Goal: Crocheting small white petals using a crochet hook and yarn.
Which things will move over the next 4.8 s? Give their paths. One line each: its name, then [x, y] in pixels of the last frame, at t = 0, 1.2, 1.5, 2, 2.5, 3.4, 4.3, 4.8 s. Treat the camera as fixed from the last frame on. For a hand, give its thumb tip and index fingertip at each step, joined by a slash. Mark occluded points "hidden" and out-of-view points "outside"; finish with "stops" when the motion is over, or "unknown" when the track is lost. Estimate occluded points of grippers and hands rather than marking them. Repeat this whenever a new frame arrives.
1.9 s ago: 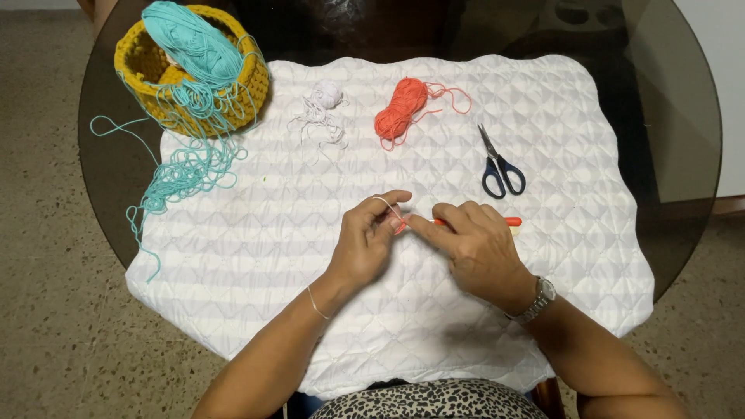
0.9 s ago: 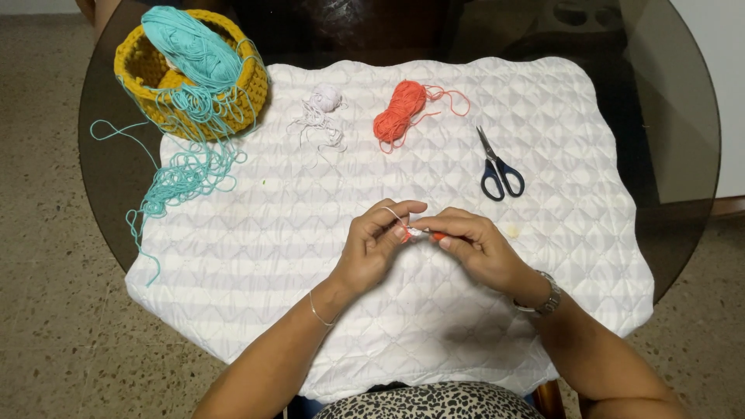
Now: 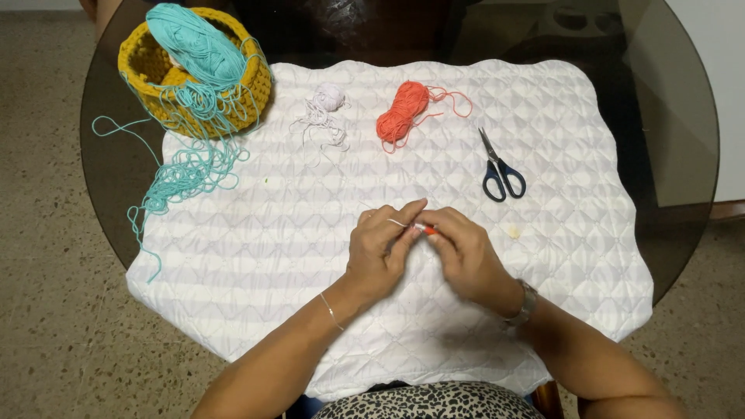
orange-handled crochet hook: [438, 234] [436, 238] [447, 233] [439, 228] [453, 222] [450, 230] [447, 232] [460, 220]
left hand: [418, 231]/[422, 208] [415, 232]/[413, 193] [421, 241]/[416, 195] [411, 227]/[395, 183] [408, 229]/[399, 193] [406, 229]/[402, 193] [404, 226]/[405, 193] [406, 228]/[406, 198]
right hand: [431, 230]/[411, 220] [431, 241]/[417, 221] [430, 231]/[405, 226] [433, 225]/[419, 219] [447, 221]/[428, 223] [438, 225]/[427, 229] [443, 227]/[426, 231] [448, 222]/[438, 236]

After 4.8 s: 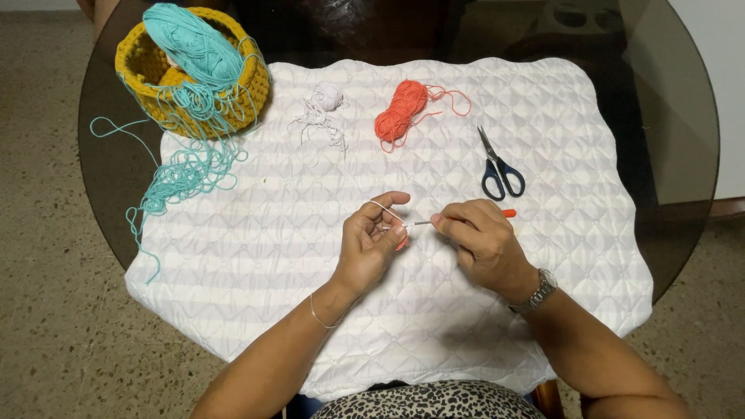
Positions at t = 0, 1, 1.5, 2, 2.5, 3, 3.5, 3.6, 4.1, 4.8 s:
orange-handled crochet hook: [459, 219] [441, 234] [436, 238] [439, 227] [463, 221] [434, 243] [434, 236] [444, 227] [434, 240] [441, 239]
small coral and white crochet flower: [402, 239] [407, 240] [413, 250] [408, 244] [398, 244] [406, 248] [405, 250] [400, 246] [403, 242] [389, 245]
left hand: [405, 227]/[405, 196] [408, 226]/[410, 198] [417, 237]/[411, 194] [410, 228]/[390, 182] [405, 228]/[408, 195] [413, 238]/[420, 199] [411, 236]/[396, 182] [406, 231]/[391, 178] [410, 243]/[418, 195] [406, 247]/[421, 200]
right hand: [447, 220]/[437, 234] [433, 233]/[424, 224] [424, 238]/[413, 226] [432, 222]/[425, 216] [463, 222]/[440, 228] [428, 244]/[419, 225] [422, 236]/[418, 227] [434, 223]/[423, 217] [412, 242]/[408, 230] [425, 238]/[416, 233]

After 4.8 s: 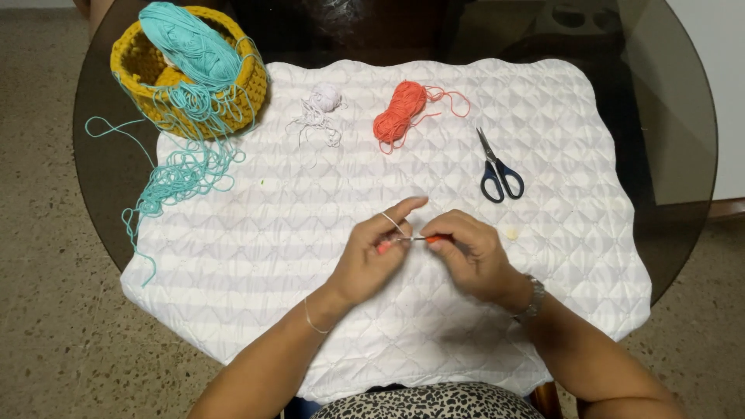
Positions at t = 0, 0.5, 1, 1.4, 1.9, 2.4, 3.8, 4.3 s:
orange-handled crochet hook: [441, 240] [453, 225] [437, 235] [435, 233] [445, 230] [441, 234] [469, 231] [464, 230]
small coral and white crochet flower: [389, 246] [392, 242] [399, 247] [407, 242] [419, 247] [420, 251] [411, 240] [411, 237]
left hand: [406, 247]/[421, 200] [398, 239]/[403, 189] [413, 242]/[413, 192] [419, 242]/[411, 196] [406, 227]/[415, 216] [420, 247]/[410, 196] [408, 234]/[397, 185] [407, 232]/[398, 190]
right hand: [426, 239]/[416, 234] [440, 228]/[430, 226] [425, 238]/[415, 227] [434, 231]/[424, 218] [431, 233]/[437, 215] [428, 236]/[433, 210] [448, 235]/[419, 230] [447, 237]/[417, 227]

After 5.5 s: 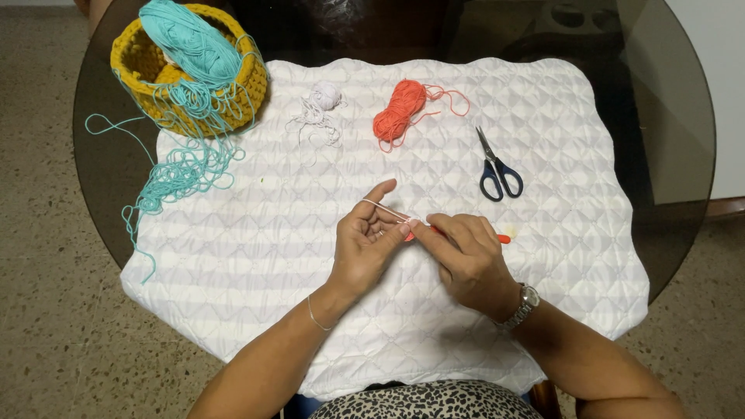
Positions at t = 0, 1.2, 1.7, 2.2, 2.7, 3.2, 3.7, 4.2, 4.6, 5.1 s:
orange-handled crochet hook: [449, 230] [444, 236] [438, 238] [426, 233] [455, 219] [435, 237] [439, 237] [433, 242] [437, 239] [437, 232]
left hand: [408, 226]/[392, 182] [404, 225]/[415, 196] [411, 232]/[415, 201] [412, 229]/[406, 186] [406, 231]/[399, 183] [403, 231]/[412, 196] [404, 227]/[409, 193] [404, 228]/[411, 192] [410, 235]/[412, 194] [410, 236]/[404, 184]
right hand: [433, 236]/[409, 225] [435, 228]/[407, 220] [429, 230]/[413, 229] [423, 231]/[413, 222] [456, 219]/[428, 219] [430, 233]/[411, 222] [434, 229]/[411, 211] [433, 237]/[413, 227] [433, 233]/[419, 230] [426, 231]/[419, 219]

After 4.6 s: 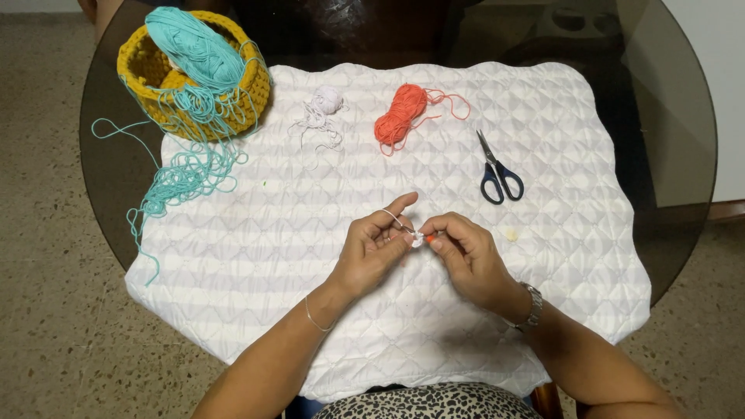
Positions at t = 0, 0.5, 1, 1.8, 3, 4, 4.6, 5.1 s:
orange-handled crochet hook: [438, 241] [438, 234] [441, 236] [432, 248] [428, 239] [464, 225] [441, 233] [453, 227]
small coral and white crochet flower: [414, 241] [413, 241] [406, 238] [403, 241] [411, 238] [411, 238] [408, 229] [403, 228]
left hand: [411, 237]/[414, 197] [412, 238]/[405, 187] [407, 232]/[407, 192] [408, 237]/[427, 211] [414, 235]/[412, 196] [409, 231]/[417, 207] [408, 228]/[404, 230] [398, 223]/[398, 210]
right hand: [434, 235]/[420, 233] [427, 233]/[420, 222] [434, 231]/[422, 227] [429, 242]/[415, 227] [427, 238]/[416, 216] [450, 228]/[418, 229] [425, 230]/[409, 227] [446, 228]/[407, 226]

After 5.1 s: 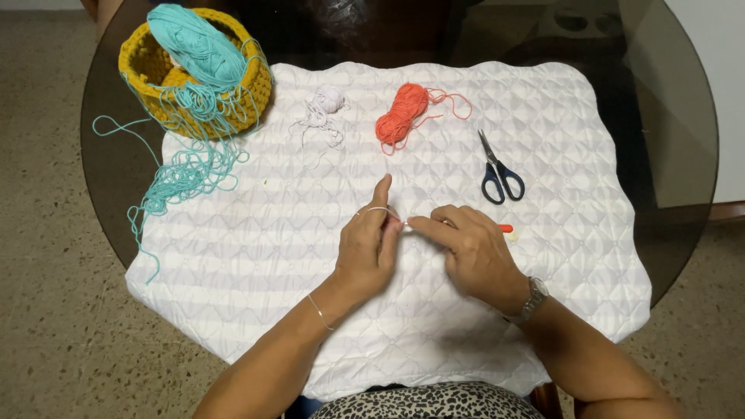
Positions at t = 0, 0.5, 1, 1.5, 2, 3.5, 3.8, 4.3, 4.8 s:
orange-handled crochet hook: [454, 226] [443, 236] [428, 242] [452, 223] [436, 234] [455, 223] [431, 244] [427, 235] [435, 232]
left hand: [399, 221]/[399, 209] [415, 234]/[421, 211] [416, 229]/[415, 204] [407, 228]/[398, 190] [418, 234]/[421, 203] [402, 229]/[399, 197] [411, 232]/[415, 208] [414, 231]/[393, 179] [405, 229]/[401, 187]
right hand: [448, 227]/[408, 225] [435, 232]/[416, 224] [420, 236]/[413, 223] [455, 221]/[425, 218] [428, 233]/[413, 225] [450, 224]/[428, 234] [426, 242]/[418, 235] [421, 238]/[415, 208] [429, 233]/[419, 211]

